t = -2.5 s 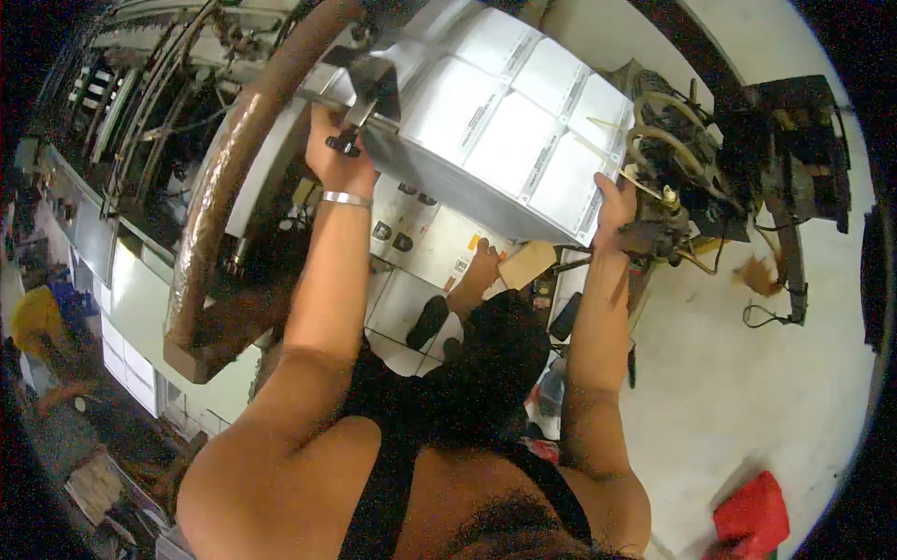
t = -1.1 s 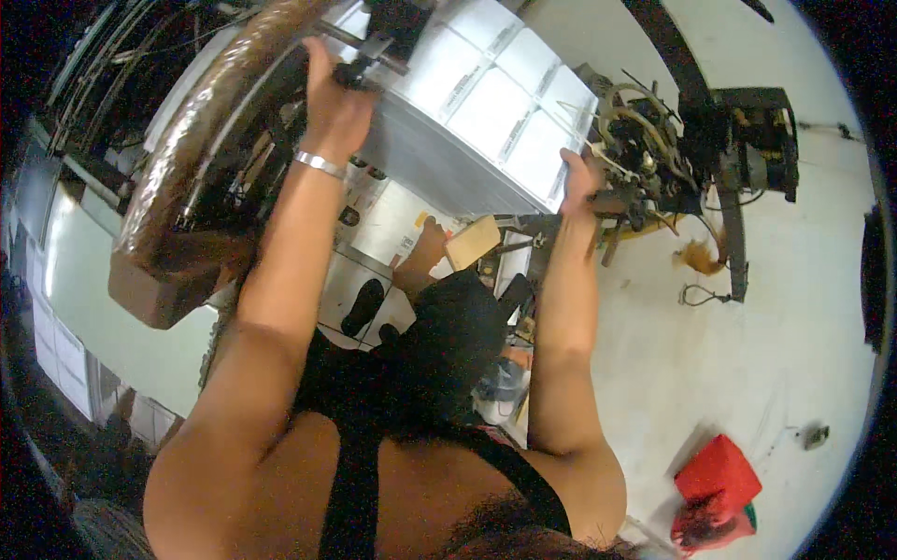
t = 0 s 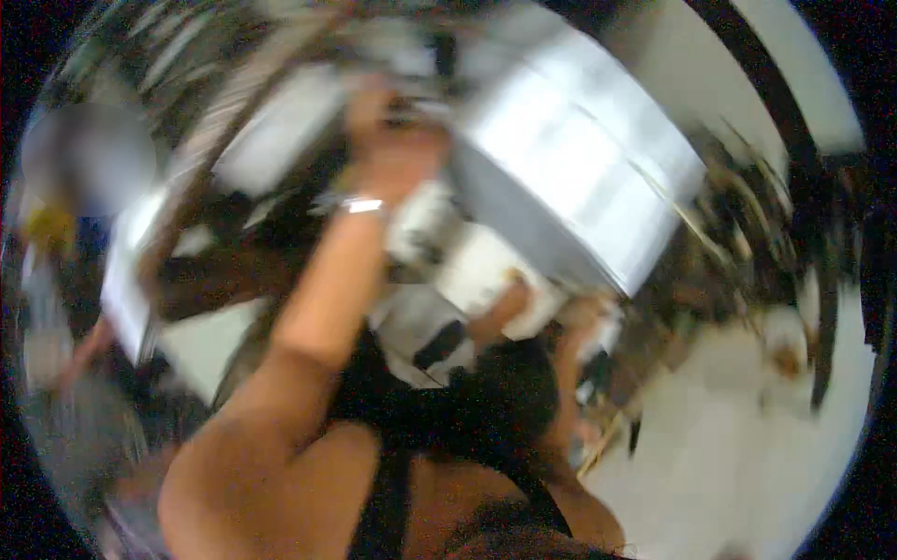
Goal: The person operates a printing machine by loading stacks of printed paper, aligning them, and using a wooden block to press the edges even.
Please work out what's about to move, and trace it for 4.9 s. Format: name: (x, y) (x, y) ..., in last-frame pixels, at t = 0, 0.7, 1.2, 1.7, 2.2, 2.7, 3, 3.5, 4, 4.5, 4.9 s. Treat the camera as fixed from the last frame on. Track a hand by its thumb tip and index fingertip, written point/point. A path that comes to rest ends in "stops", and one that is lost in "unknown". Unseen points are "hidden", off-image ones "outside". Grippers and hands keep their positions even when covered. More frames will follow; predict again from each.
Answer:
wooden block: hidden hidden hidden (564, 489) (435, 314) (463, 221) (450, 289) (427, 398) (262, 481) (142, 309) (142, 297)
left hand: (370, 90)/(402, 82) (424, 134)/(455, 131) (371, 412)/(394, 387) (332, 444)/(347, 404) (361, 283)/(389, 259) (400, 108)/(407, 104) (432, 105)/(380, 95) (426, 241)/(477, 206) (278, 447)/(296, 430) (154, 395)/(156, 372) (139, 323)/(142, 310)
right hand: (542, 302)/(572, 304) (524, 248)/(545, 245) (554, 303)/(555, 297) (551, 503)/(576, 481) (447, 363)/(450, 313) (464, 272)/(462, 252) (456, 215)/(458, 200) (445, 399)/(424, 364) (341, 521)/(307, 461) (189, 330)/(162, 290) (188, 326)/(163, 285)

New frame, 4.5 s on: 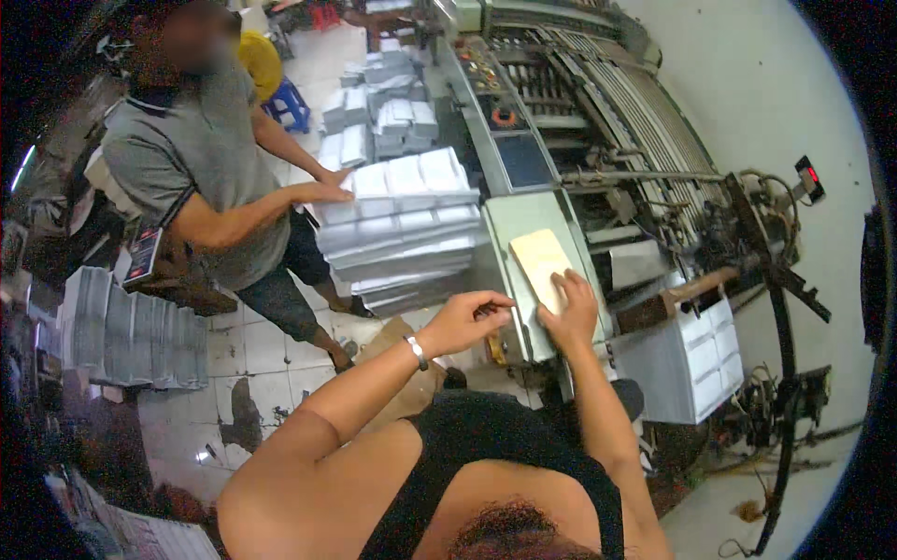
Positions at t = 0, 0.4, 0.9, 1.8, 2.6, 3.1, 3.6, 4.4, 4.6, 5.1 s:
wooden block: (544, 270) (545, 265) (518, 206) (517, 204) (519, 204) (520, 202) (520, 202) (515, 202) stops
thin bundle of printed sheets: (399, 183) (399, 183) (399, 183) (396, 204) (395, 212) (394, 210) (396, 209) (395, 172) (379, 146) (372, 291)
left hand: (504, 317)/(508, 306) (456, 256)/(454, 249) (427, 237)/(423, 241) (405, 239)/(412, 244) (355, 255)/(348, 263) (353, 251)/(351, 259) (348, 238)/(345, 255) (352, 160)/(336, 154) (344, 122)/(333, 116) (317, 249)/(318, 224)
right hand: (545, 307)/(559, 276) (541, 304)/(557, 273) (514, 235)/(524, 203) (514, 236)/(525, 202) (516, 233)/(526, 200) (517, 233)/(526, 200) (516, 233)/(527, 201) (511, 233)/(525, 201) (510, 233)/(525, 201) (504, 236)/(515, 210)

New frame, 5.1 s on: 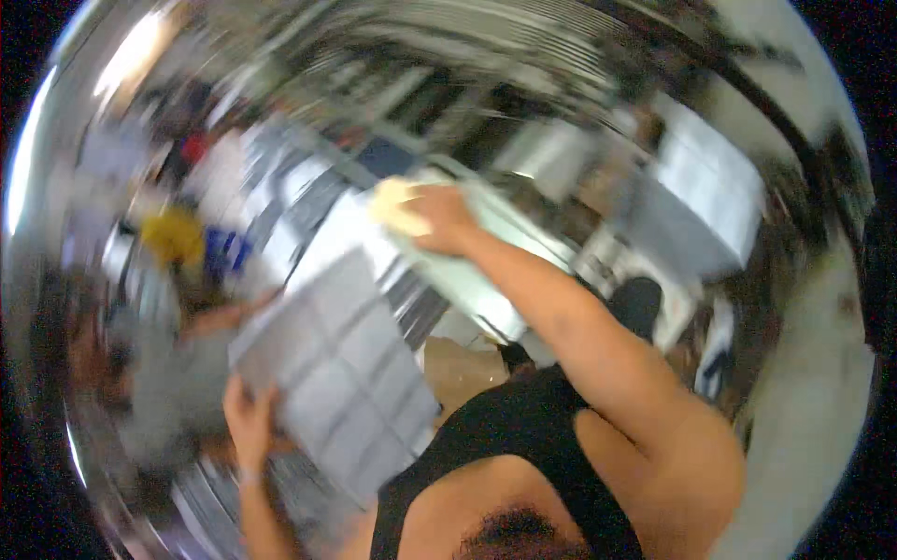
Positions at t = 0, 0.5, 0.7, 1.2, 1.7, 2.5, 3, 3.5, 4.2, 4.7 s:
wooden block: (401, 207) (573, 320) (688, 334) (670, 319) hidden hidden hidden hidden hidden hidden
thin bundle of printed sheets: (341, 371) (395, 399) (405, 401) (415, 412) (445, 485) (425, 495) (396, 416) (425, 285) (443, 266) (477, 233)
left hand: (266, 387)/(256, 368) (350, 436)/(340, 417) (352, 443)/(343, 426) (382, 486)/(372, 470) (444, 519)/(429, 492) (426, 514)/(392, 504) (429, 434)/(406, 441) (361, 307)/(360, 307) (333, 302)/(342, 292) (361, 276)/(352, 257)
right hand: (417, 237)/(410, 207) (572, 375)/(589, 332) (667, 353)/(685, 349) (698, 312)/(700, 313) (458, 465)/(403, 454) (431, 466)/(416, 469) (358, 446)/(342, 421) (496, 212)/(508, 179) (599, 189)/(589, 165) (661, 265)/(679, 224)

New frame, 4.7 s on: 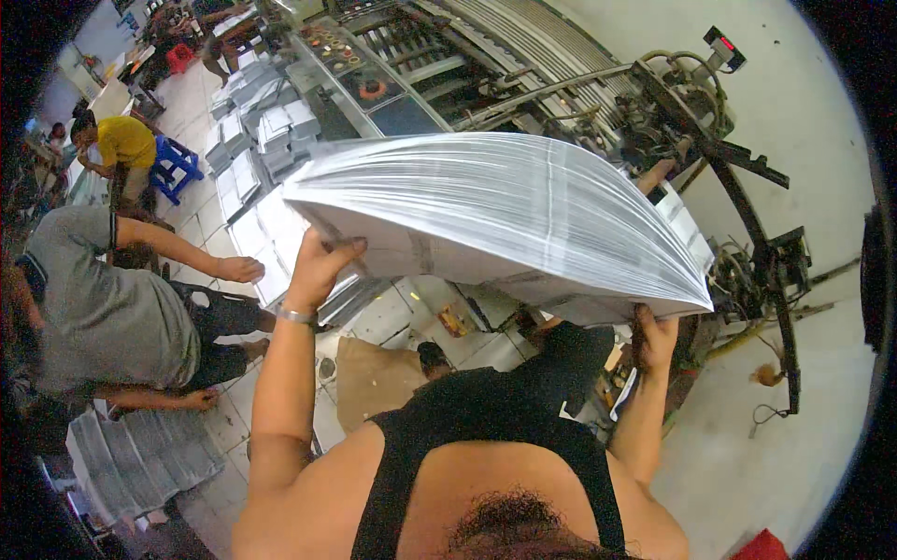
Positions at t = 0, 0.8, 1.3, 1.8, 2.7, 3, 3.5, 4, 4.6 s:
thin bundle of printed sheets: (498, 238) (499, 224) (516, 216) (514, 221) (505, 236) (512, 237) (513, 239) (512, 233) (511, 243)
left hand: (360, 246)/(354, 222) (342, 220)/(345, 204) (336, 228)/(337, 219) (344, 221)/(347, 199) (364, 212)/(365, 182) (372, 202)/(369, 178) (380, 204)/(376, 179) (382, 207)/(376, 176) (373, 219)/(356, 187)
right hand: (638, 309)/(657, 280) (646, 312)/(652, 294) (637, 304)/(644, 281) (655, 289)/(664, 271) (638, 274)/(647, 256) (647, 286)/(658, 271) (640, 295)/(656, 276) (636, 287)/(650, 268) (636, 306)/(650, 291)

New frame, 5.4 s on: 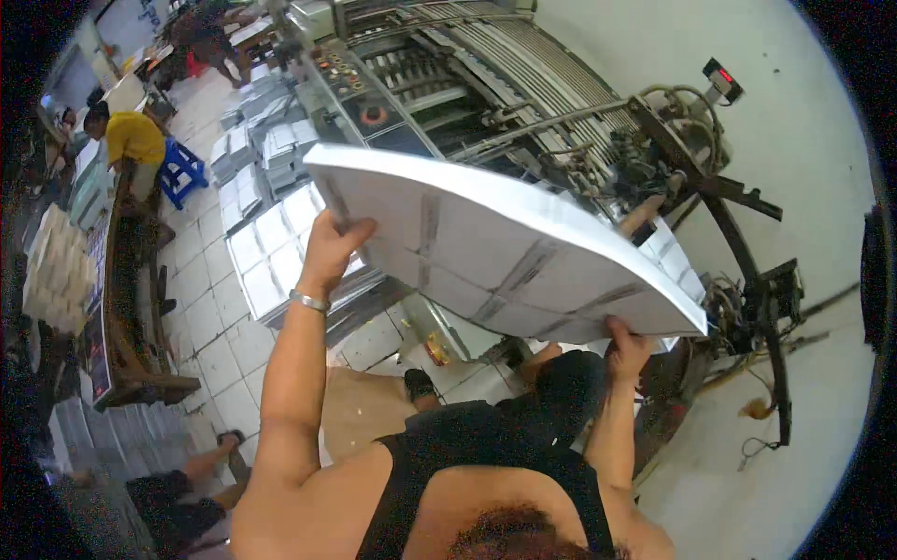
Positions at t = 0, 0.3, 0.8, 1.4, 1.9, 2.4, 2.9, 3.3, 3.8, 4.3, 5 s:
thin bundle of printed sheets: (499, 259) (497, 259) (493, 264) (492, 261) (490, 255) (493, 238) (482, 236) (483, 220) (485, 219) (492, 199) (468, 171)
left hand: (372, 230)/(371, 213) (366, 220)/(344, 175) (365, 215)/(329, 142) (359, 224)/(359, 209) (335, 221)/(330, 196) (338, 196)/(338, 188) (344, 200)/(344, 177) (362, 178)/(361, 151) (359, 190)/(357, 172) (376, 161)/(380, 141) (365, 148)/(378, 143)
right hand: (604, 325)/(622, 310) (599, 328)/(619, 313) (598, 334)/(625, 310) (593, 318)/(618, 306) (600, 314)/(623, 300) (583, 291)/(601, 277) (594, 304)/(609, 293) (596, 292)/(611, 281) (595, 291)/(605, 284) (602, 264)/(614, 255) (577, 242)/(587, 235)

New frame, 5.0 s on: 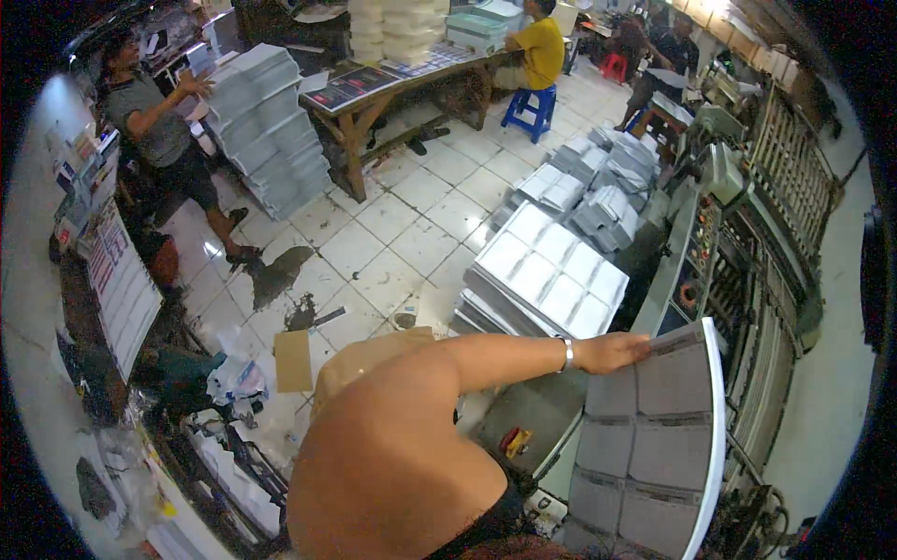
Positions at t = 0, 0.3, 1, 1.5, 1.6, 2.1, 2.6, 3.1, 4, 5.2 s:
thin bundle of printed sheets: (648, 448) (646, 460) (608, 441) (565, 448) (567, 447) (577, 445) (590, 446) outside outside (577, 551)
left hand: (645, 353)/(651, 357) (642, 348)/(644, 349) (666, 308)/(661, 302) (634, 356)/(616, 343) (641, 345)/(615, 331) (582, 315)/(577, 329) (596, 290)/(605, 305) (694, 382)/(703, 412) (608, 501)/(596, 511) (647, 448)/(644, 465)
right hand: (606, 553)/(613, 555) (604, 551)/(615, 554) (553, 523)/(559, 523) (533, 520)/(535, 518) (536, 521)/(537, 520) (542, 518)/(543, 516) (567, 515)/(574, 510) outside outside outside

